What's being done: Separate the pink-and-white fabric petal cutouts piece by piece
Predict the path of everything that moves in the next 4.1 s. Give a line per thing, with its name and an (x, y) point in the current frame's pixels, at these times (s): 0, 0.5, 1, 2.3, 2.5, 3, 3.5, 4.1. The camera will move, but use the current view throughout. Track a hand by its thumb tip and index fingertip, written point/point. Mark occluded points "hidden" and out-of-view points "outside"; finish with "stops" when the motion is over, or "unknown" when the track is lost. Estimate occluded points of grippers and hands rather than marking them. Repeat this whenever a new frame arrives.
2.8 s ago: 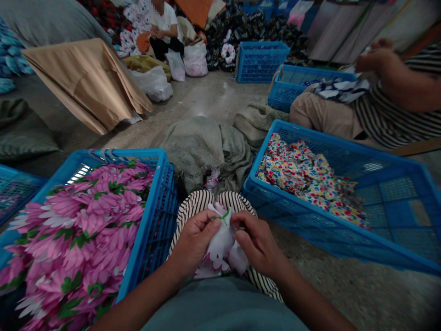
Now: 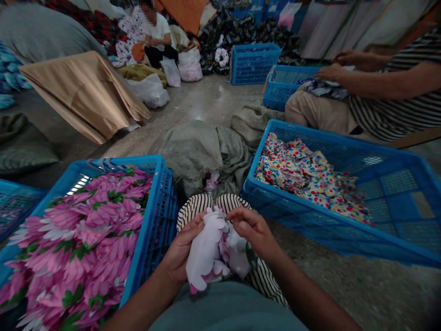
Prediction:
pink-and-white fabric petal cutout: (204, 250) (216, 243) (213, 232) (221, 240) (226, 232) (216, 226) (216, 243) (213, 245)
left hand: (209, 224)/(210, 218) (219, 226)/(217, 226) (216, 224)/(218, 224) (221, 232)/(222, 232) (206, 220)/(203, 213) (211, 215)/(216, 213) (219, 226)/(222, 229) (217, 230)/(219, 235)
right hand: (236, 222)/(228, 220) (232, 214)/(235, 222) (239, 224)/(230, 227) (236, 219)/(226, 213) (230, 224)/(231, 226) (238, 209)/(236, 208) (220, 223)/(218, 221) (227, 209)/(229, 216)

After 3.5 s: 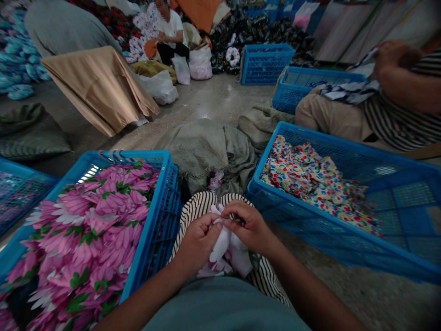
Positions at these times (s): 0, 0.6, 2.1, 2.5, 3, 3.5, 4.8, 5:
pink-and-white fabric petal cutout: (221, 239) (218, 241) (237, 257) (230, 232) (233, 244) (232, 244) (229, 251) (229, 254)
left hand: (225, 224)/(227, 226) (223, 227)/(224, 232) (246, 262)/(243, 257) (223, 221)/(225, 218) (228, 226)/(230, 225) (229, 226)/(231, 228) (231, 232)/(232, 233) (232, 234)/(233, 232)
right hand: (226, 220)/(223, 218) (233, 208)/(235, 215) (241, 212)/(240, 210) (244, 219)/(241, 213) (243, 216)/(243, 209) (236, 233)/(234, 231) (238, 229)/(235, 233) (237, 224)/(237, 226)

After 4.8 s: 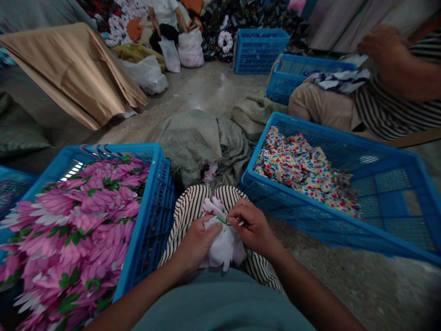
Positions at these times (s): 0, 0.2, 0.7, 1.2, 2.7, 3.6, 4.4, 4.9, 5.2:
pink-and-white fabric petal cutout: (222, 243) (222, 246) (223, 238) (222, 234) (223, 233) (215, 218) (216, 223) (199, 222) (157, 206)
left hand: (224, 225)/(226, 225) (225, 227)/(226, 224) (220, 219)/(223, 217) (219, 218)/(222, 214) (220, 214)/(222, 212) (223, 224)/(220, 215) (211, 216)/(215, 212) (188, 211)/(191, 211) unknown
right hand: (231, 220)/(228, 225) (230, 216)/(230, 218) (231, 226)/(234, 235) (228, 224)/(231, 230) (229, 221)/(228, 218) (222, 228)/(223, 229) (229, 216)/(230, 219) (215, 223)/(220, 234) (247, 207)/(245, 213)

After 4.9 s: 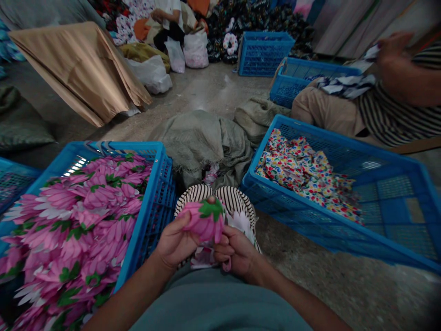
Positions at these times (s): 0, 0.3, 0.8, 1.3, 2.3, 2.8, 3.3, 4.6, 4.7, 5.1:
pink-and-white fabric petal cutout: (203, 221) (161, 203) (104, 179) hidden hidden hidden hidden hidden hidden hidden
pink-and-white fabric petal cutout: hidden hidden hidden (214, 222) (216, 216) (212, 219) (213, 219) (205, 217) (205, 216) (220, 223)
right hand: (216, 222)/(221, 233) (249, 208)/(247, 214) (244, 220)/(245, 221) (249, 213)/(248, 207) (230, 210)/(231, 201) (241, 206)/(237, 203) (230, 214)/(225, 226) (230, 215)/(222, 213) (222, 217)/(220, 217) (228, 209)/(231, 215)

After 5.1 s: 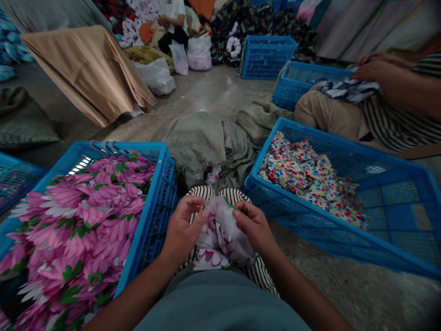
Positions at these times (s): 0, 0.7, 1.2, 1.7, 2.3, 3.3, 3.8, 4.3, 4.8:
pink-and-white fabric petal cutout: (225, 225) (217, 225) (217, 230) (217, 234) (216, 235) (219, 255) (221, 249) (222, 255) (223, 254)
left hand: (211, 214)/(207, 202) (218, 212)/(219, 209) (221, 214)/(221, 216) (219, 216)/(220, 215) (220, 215)/(222, 213) (230, 242)/(230, 240) (227, 234)/(233, 231) (230, 241)/(234, 238) (229, 240)/(232, 238)
right hand: (233, 211)/(236, 218) (231, 220)/(226, 220) (225, 220)/(222, 219) (229, 220)/(226, 217) (231, 224)/(228, 220) (236, 211)/(240, 222) (240, 236)/(230, 227) (236, 236)/(228, 230) (250, 210)/(240, 212)

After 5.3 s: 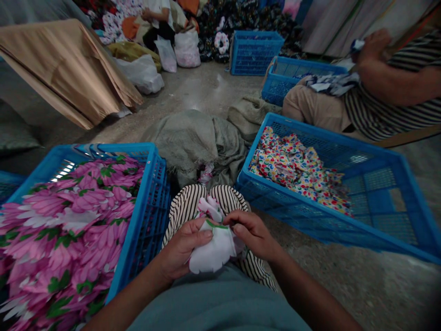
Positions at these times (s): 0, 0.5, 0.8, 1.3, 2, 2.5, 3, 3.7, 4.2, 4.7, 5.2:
pink-and-white fabric petal cutout: (213, 248) (213, 239) (207, 224) (209, 222) (213, 223) (219, 218) (211, 220) (207, 219) (100, 175) stops
pink-and-white fabric petal cutout: (230, 236) (230, 236) (230, 236) (230, 236) (230, 236) (230, 236) (230, 236) (230, 236) (230, 236) (235, 240) (224, 227)
left hand: (215, 235)/(220, 232) (211, 223)/(213, 216) (204, 212)/(204, 198) (205, 211)/(206, 200) (209, 215)/(214, 217) (209, 215)/(210, 208) (208, 213)/(214, 212) (189, 201)/(206, 209) unknown
right hand: (234, 225)/(224, 228) (238, 223)/(227, 220) (228, 223)/(225, 225) (223, 219)/(223, 223) (219, 213)/(217, 216) (218, 212)/(218, 206) (218, 212)/(225, 210) (217, 210)/(215, 213) (249, 202)/(250, 206) (251, 214)/(248, 220) (239, 223)/(238, 218)

